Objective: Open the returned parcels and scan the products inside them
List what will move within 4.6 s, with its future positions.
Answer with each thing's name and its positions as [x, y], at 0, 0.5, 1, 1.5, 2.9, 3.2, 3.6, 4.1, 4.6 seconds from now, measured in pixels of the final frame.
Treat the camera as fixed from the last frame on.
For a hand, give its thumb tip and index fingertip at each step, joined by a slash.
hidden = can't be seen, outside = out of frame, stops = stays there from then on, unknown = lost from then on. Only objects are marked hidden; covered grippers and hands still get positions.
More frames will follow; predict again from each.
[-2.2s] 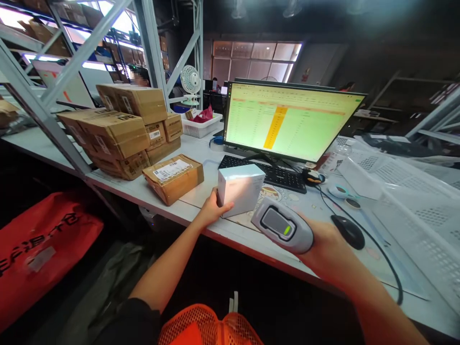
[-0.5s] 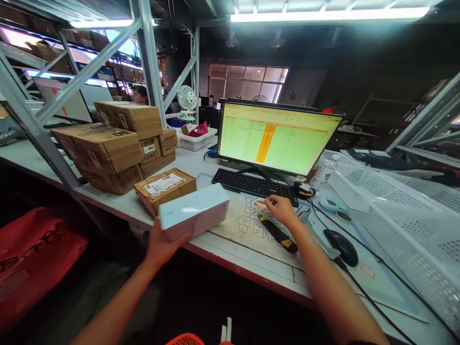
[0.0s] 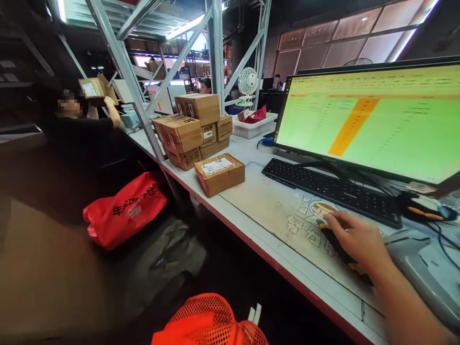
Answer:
grey barcode scanner: [424, 273] [424, 273] [419, 266] [400, 249] [419, 273] hidden hidden hidden hidden
small brown cardboard parcel: [219, 173] [219, 173] [224, 172] [277, 197] [279, 200] stops
right hand: [326, 215]/[324, 218] [339, 213]/[335, 218] [427, 277]/[448, 278] [393, 260]/[416, 265] [410, 239]/[426, 245] [355, 214]/[355, 214] [348, 207]/[349, 208] [353, 207]/[353, 208] [348, 207]/[347, 208]

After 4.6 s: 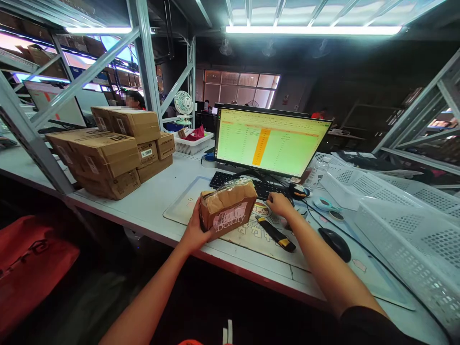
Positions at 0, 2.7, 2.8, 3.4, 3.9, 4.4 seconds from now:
small brown cardboard parcel: [229, 208] [228, 219] [226, 219] [234, 221] [232, 217] [231, 223]
black and yellow utility knife: [276, 234] [288, 229] [283, 227] [287, 204] [281, 219] [274, 239]
left hand: [215, 226]/[198, 197] [214, 229]/[206, 203] [215, 228]/[206, 202] [230, 211]/[229, 199] [227, 211]/[230, 211] [237, 226]/[233, 236]
right hand: [269, 200]/[268, 200] [274, 216]/[270, 206] [271, 216]/[264, 206] [272, 193]/[271, 189] [266, 220]/[266, 213] [240, 209]/[236, 200]

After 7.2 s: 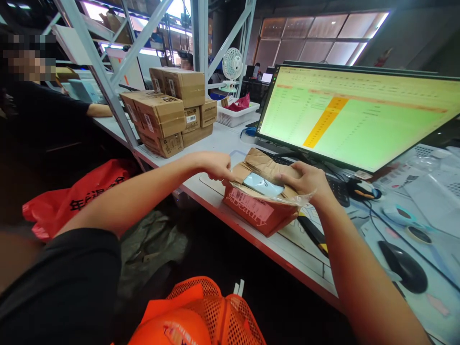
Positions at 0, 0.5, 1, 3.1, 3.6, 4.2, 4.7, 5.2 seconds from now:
grey barcode scanner: [362, 245] [362, 245] [362, 245] [362, 245] [362, 245] [366, 241] [353, 225] [335, 222]
white product box: [263, 186] [263, 186] [263, 186] hidden hidden [255, 179] [250, 179] [252, 182]
left hand: [234, 181]/[223, 183] [224, 173]/[219, 181] [224, 180]/[225, 178] unknown

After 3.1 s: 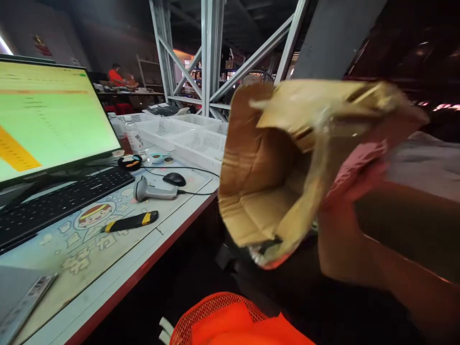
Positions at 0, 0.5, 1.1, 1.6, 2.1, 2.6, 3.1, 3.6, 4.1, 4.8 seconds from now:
grey barcode scanner: [154, 191] [154, 191] [150, 188] [136, 190] [122, 203] [154, 193] stops
right hand: [380, 132]/[323, 133] [280, 132]/[275, 141] [161, 195]/[161, 183] [144, 200]/[152, 196] [131, 214]/[135, 207] [164, 178]/[164, 170] [170, 178]/[169, 173] stops

